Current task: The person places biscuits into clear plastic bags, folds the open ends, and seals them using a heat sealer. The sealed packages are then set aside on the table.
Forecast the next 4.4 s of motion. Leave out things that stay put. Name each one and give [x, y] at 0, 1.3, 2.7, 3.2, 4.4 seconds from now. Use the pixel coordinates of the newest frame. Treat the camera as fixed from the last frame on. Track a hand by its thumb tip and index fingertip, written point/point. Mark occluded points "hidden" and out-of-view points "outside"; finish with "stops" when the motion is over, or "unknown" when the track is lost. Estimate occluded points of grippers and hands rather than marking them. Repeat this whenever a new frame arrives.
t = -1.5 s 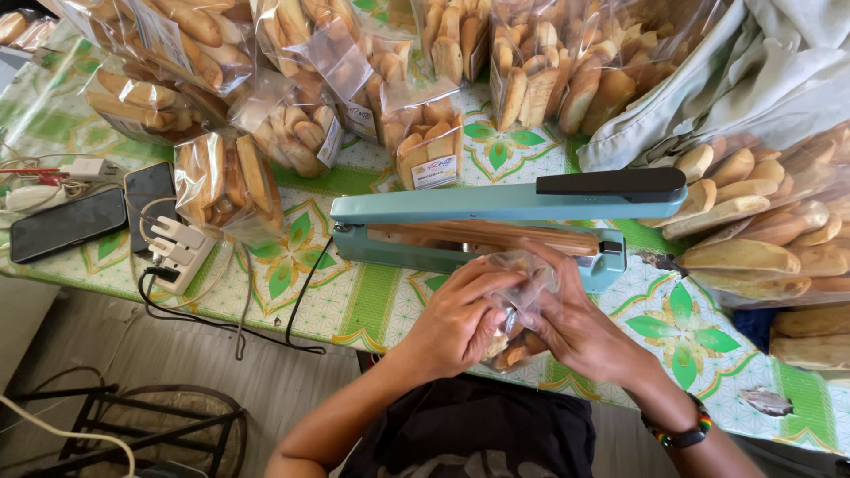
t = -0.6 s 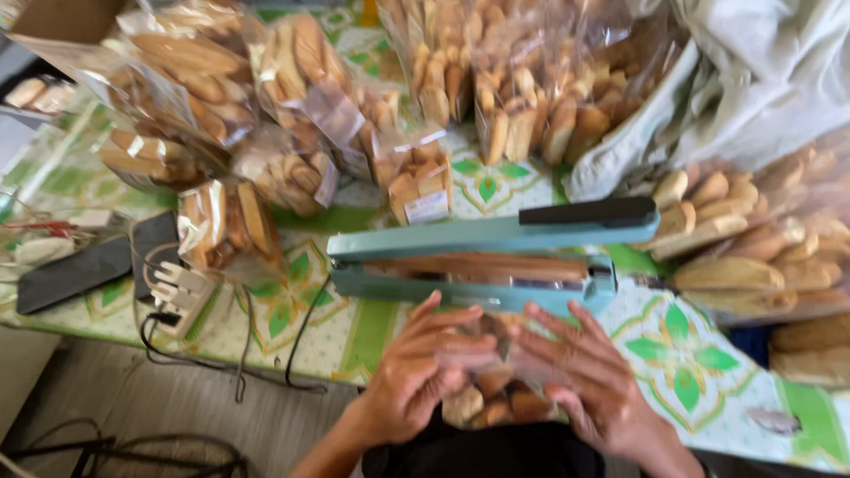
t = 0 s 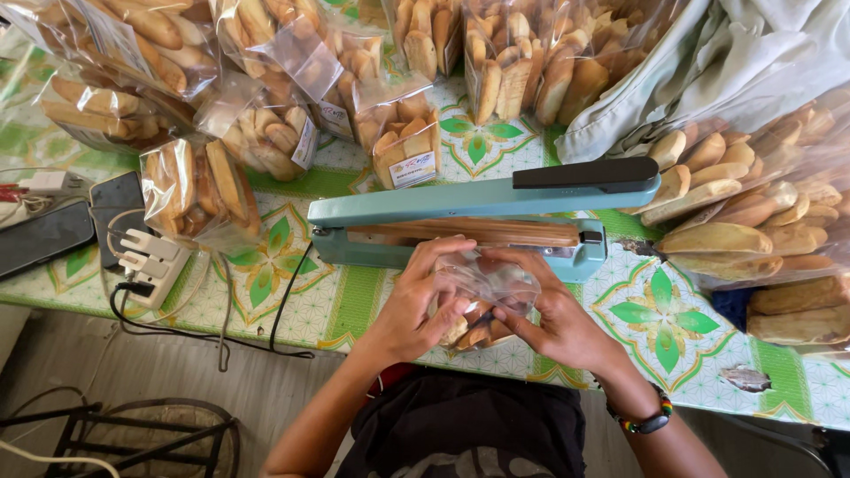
clear labeled bag of biscuits: [478, 305] [472, 298] [480, 298] [478, 306] [497, 323]
left hand: [468, 301]/[452, 301] [453, 268]/[460, 271] [465, 280]/[423, 269] [468, 288]/[441, 270] [443, 300]/[493, 287]
right hand: [494, 316]/[493, 306] [511, 294]/[493, 273] [504, 284]/[545, 268] [491, 289]/[518, 258] [514, 251]/[520, 248]

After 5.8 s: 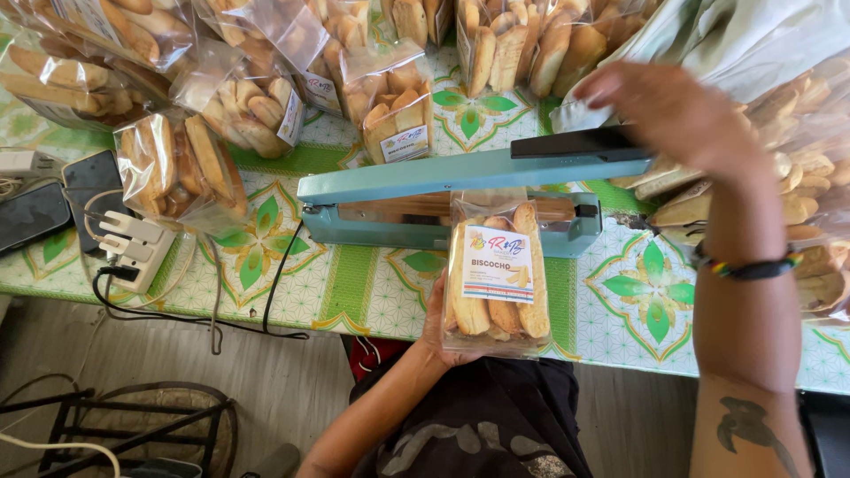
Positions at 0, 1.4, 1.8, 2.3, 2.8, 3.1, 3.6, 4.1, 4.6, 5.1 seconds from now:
clear labeled bag of biscuits: [495, 276] [494, 279] [497, 278] [496, 279] [494, 279] [494, 280] [495, 281] [495, 280] [496, 281] [480, 316]
teal heat sealer with black-handled lever: [464, 190] [460, 205] [459, 205] [458, 204] [456, 205] [456, 205] [457, 207] [457, 209] [461, 204] [473, 194]
left hand: [438, 267]/[504, 252] [438, 260]/[502, 251] [437, 261]/[504, 253] [438, 260]/[503, 253] [439, 260]/[500, 251] [440, 260]/[501, 251] [441, 259]/[502, 256] [440, 262]/[500, 254] [440, 263]/[501, 255] [428, 302]/[469, 284]
right hand: [598, 83]/[583, 103] [487, 179]/[486, 180] [486, 179]/[488, 182] [490, 178]/[492, 176] [490, 180]/[493, 175] [490, 180]/[493, 174] [490, 180]/[493, 176] [488, 182]/[491, 177] [493, 161]/[492, 154] [490, 253]/[481, 227]

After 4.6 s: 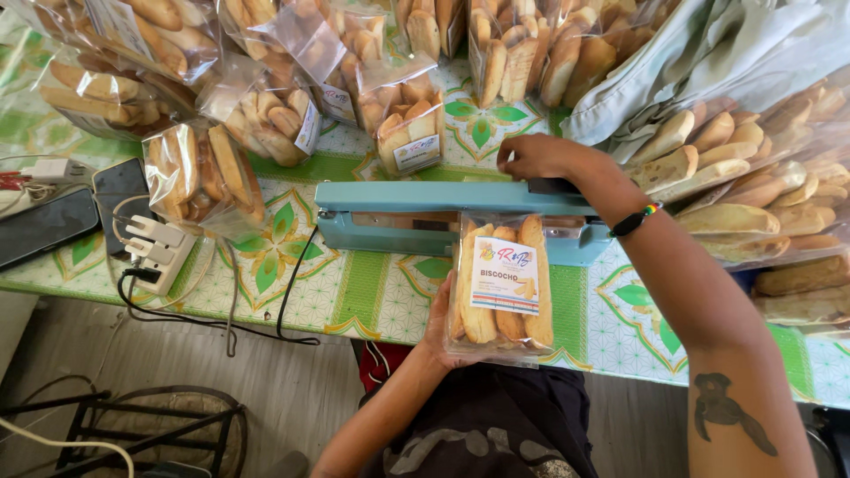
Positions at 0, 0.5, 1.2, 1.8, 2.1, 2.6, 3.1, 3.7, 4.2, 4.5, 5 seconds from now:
clear labeled bag of biscuits: [502, 285] [486, 320] [490, 294] [497, 288] [504, 290] [508, 294] [509, 301] [503, 307] [254, 159] [288, 113] [335, 131]
left hand: [446, 268]/[508, 260] [435, 307]/[477, 289] [476, 286]/[471, 278] [498, 308]/[457, 229] [511, 303]/[467, 223] [514, 306]/[466, 222] [516, 311]/[474, 222] [495, 287]/[500, 264] [171, 166]/[174, 124] [225, 88]/[214, 71] [303, 115]/[304, 119]
right hand: [500, 168]/[499, 161] [494, 256]/[485, 231] [518, 290]/[511, 273] [535, 296]/[543, 262] [505, 303]/[500, 246] [501, 295]/[508, 279] [505, 279]/[515, 283] [505, 284]/[513, 268] [595, 270]/[603, 232] [586, 283]/[588, 246] [618, 274]/[621, 241]

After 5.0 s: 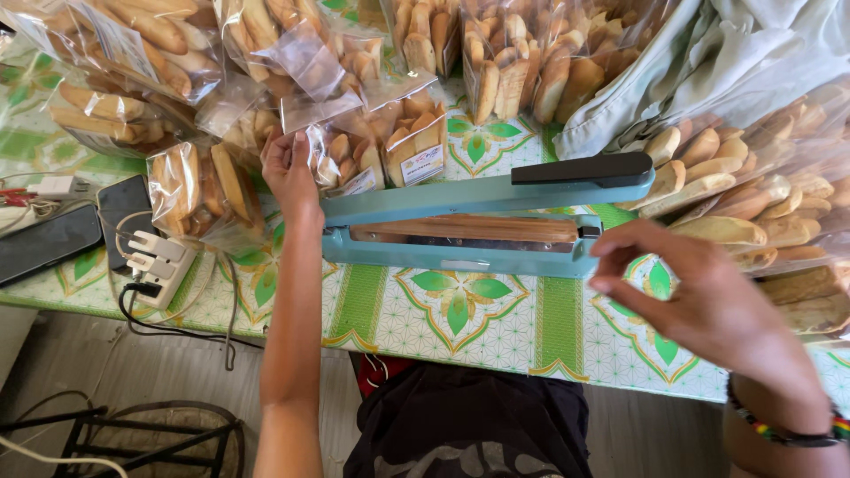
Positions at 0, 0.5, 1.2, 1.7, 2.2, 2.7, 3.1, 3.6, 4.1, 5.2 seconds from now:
clear labeled bag of biscuits: [571, 72] [571, 71] [719, 52] [689, 373] [512, 333] [521, 332] [508, 318] [499, 311] [499, 308] [499, 319]
left hand: [305, 134]/[306, 137] [255, 203]/[215, 187] [364, 248]/[348, 225] [500, 361]/[519, 310] [397, 298]/[466, 281] [425, 290]/[479, 293] [415, 306]/[453, 261] [404, 290]/[437, 255] [398, 314]/[412, 251] [426, 339]/[418, 247]
right hand: [600, 291]/[602, 259] [610, 44]/[651, 4] [710, 23]/[714, 21] [742, 236]/[726, 251] [636, 336]/[586, 309] [557, 346]/[510, 317] [569, 316]/[530, 282] [596, 318]/[563, 271] [643, 301]/[612, 277] [561, 343]/[577, 335]

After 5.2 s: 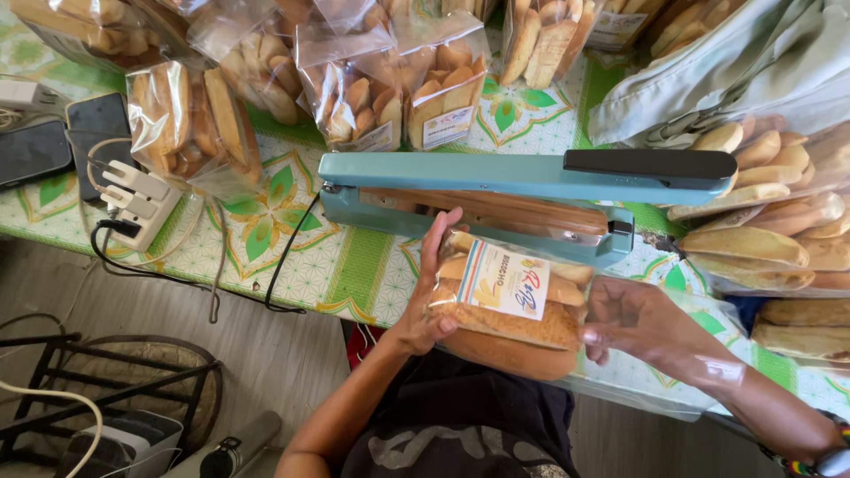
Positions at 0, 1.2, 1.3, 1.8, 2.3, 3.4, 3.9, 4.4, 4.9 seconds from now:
clear labeled bag of biscuits: [525, 308] [539, 314] [540, 305] [540, 301] [540, 305] [547, 302] [555, 297] [550, 280] [562, 291]
left hand: [448, 324]/[440, 219] [442, 257]/[487, 255] [433, 253]/[484, 253] [432, 247]/[490, 252] [442, 257]/[485, 254] [439, 267]/[493, 269] [453, 260]/[507, 274] [434, 244]/[493, 259] [440, 245]/[498, 262]
right hand: [581, 336]/[596, 328] [586, 369]/[561, 332] [617, 351]/[603, 320] [667, 352]/[652, 310] [622, 383]/[597, 326] [595, 369]/[581, 275] [587, 336]/[575, 276] [683, 336]/[660, 300] [728, 296]/[730, 248]

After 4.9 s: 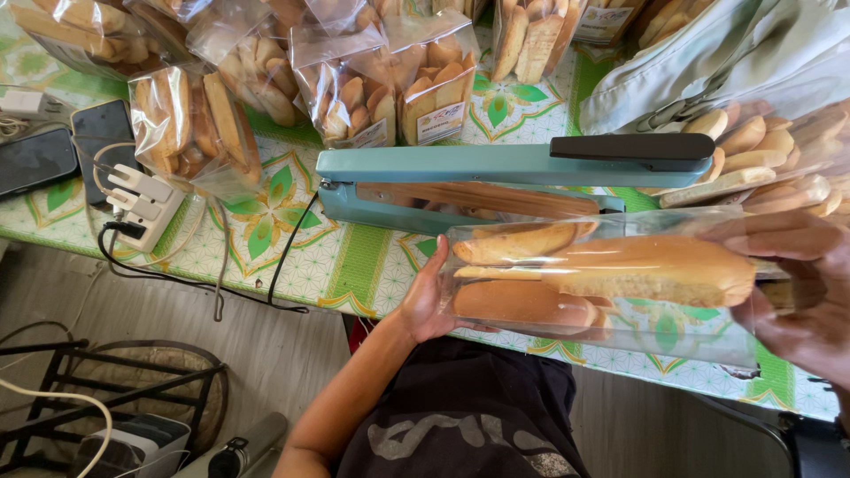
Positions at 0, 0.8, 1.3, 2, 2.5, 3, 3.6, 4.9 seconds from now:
clear labeled bag of biscuits: [558, 280] [554, 290] [554, 290] [559, 288] [562, 268] [558, 270] [551, 289] [497, 262]
left hand: [437, 238]/[495, 254] [458, 266]/[485, 240] [483, 298]/[495, 262] [461, 252]/[502, 265] [446, 244]/[494, 252] [452, 246]/[488, 241] [489, 290]/[502, 266] [488, 338]/[430, 239]
right hand: [722, 281]/[723, 232] [660, 318]/[611, 279] [620, 271]/[624, 270] [603, 322]/[572, 274] [695, 254]/[678, 225] [718, 261]/[705, 231] [603, 316]/[582, 271] [719, 263]/[667, 192]

